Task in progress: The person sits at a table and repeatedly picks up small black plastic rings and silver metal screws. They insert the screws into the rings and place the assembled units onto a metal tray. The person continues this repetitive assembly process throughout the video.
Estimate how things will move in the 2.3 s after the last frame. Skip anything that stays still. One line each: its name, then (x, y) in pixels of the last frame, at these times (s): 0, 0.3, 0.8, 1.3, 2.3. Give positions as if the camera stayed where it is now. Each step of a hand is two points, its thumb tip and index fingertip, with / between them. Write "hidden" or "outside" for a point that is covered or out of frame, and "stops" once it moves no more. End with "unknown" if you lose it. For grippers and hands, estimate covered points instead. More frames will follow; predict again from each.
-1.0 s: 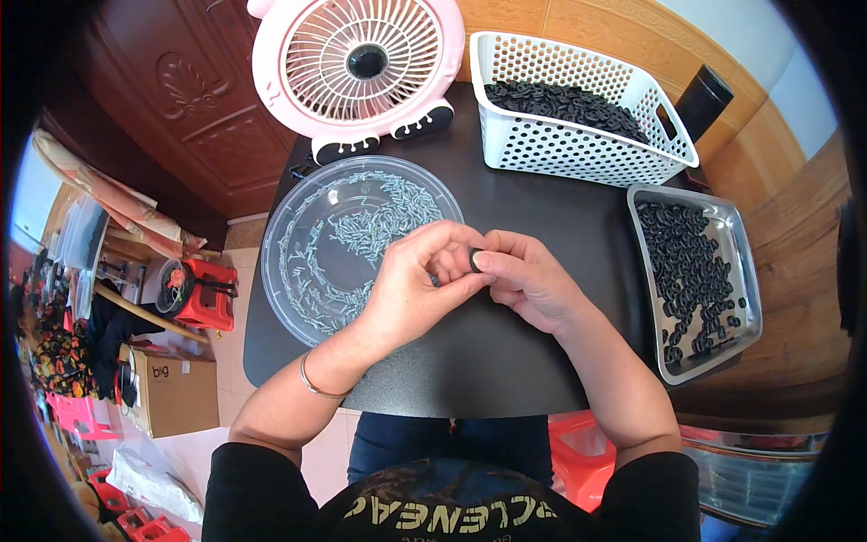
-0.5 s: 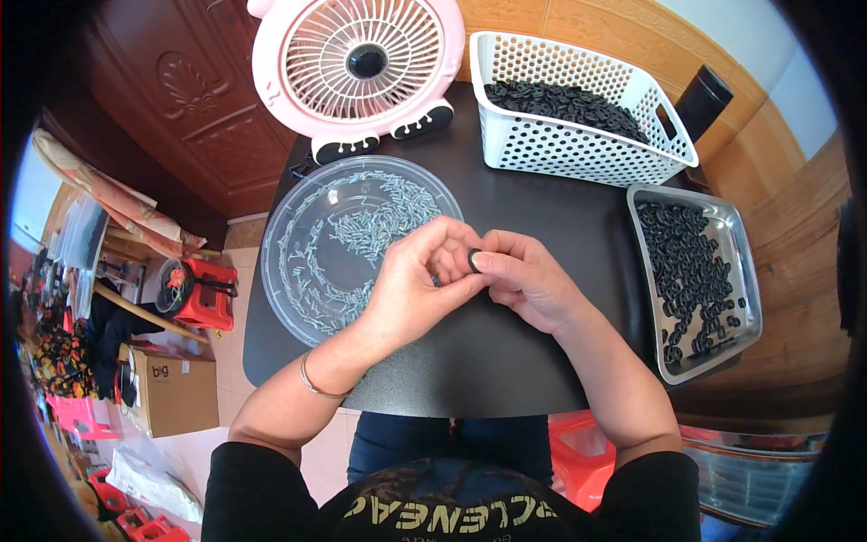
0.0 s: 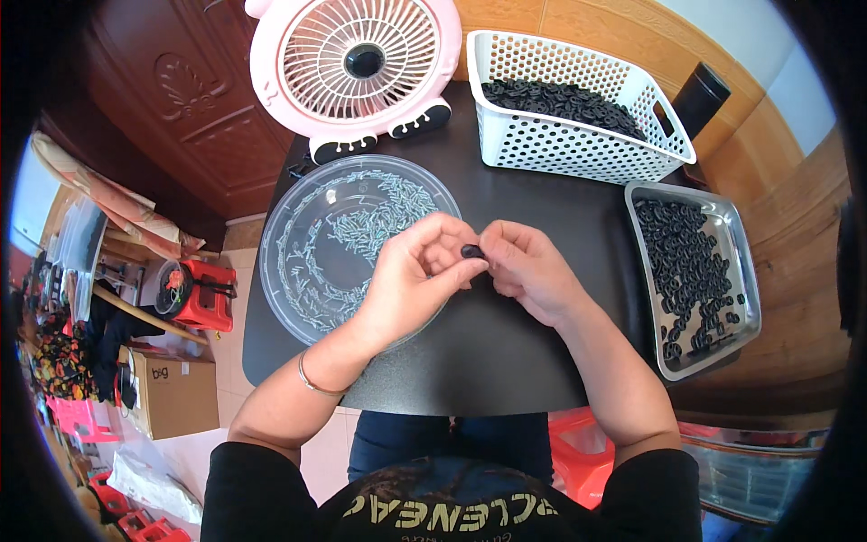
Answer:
small black plastic ring: (471, 252) (456, 230) (457, 222) (462, 230) (471, 239)
left hand: (478, 264)/(473, 243) (466, 238)/(474, 225) (453, 223)/(471, 215) (459, 231)/(468, 222) (464, 237)/(463, 230)
right hand: (486, 236)/(482, 253) (508, 208)/(505, 220) (508, 222)/(512, 226) (491, 235)/(488, 213) (478, 255)/(477, 229)

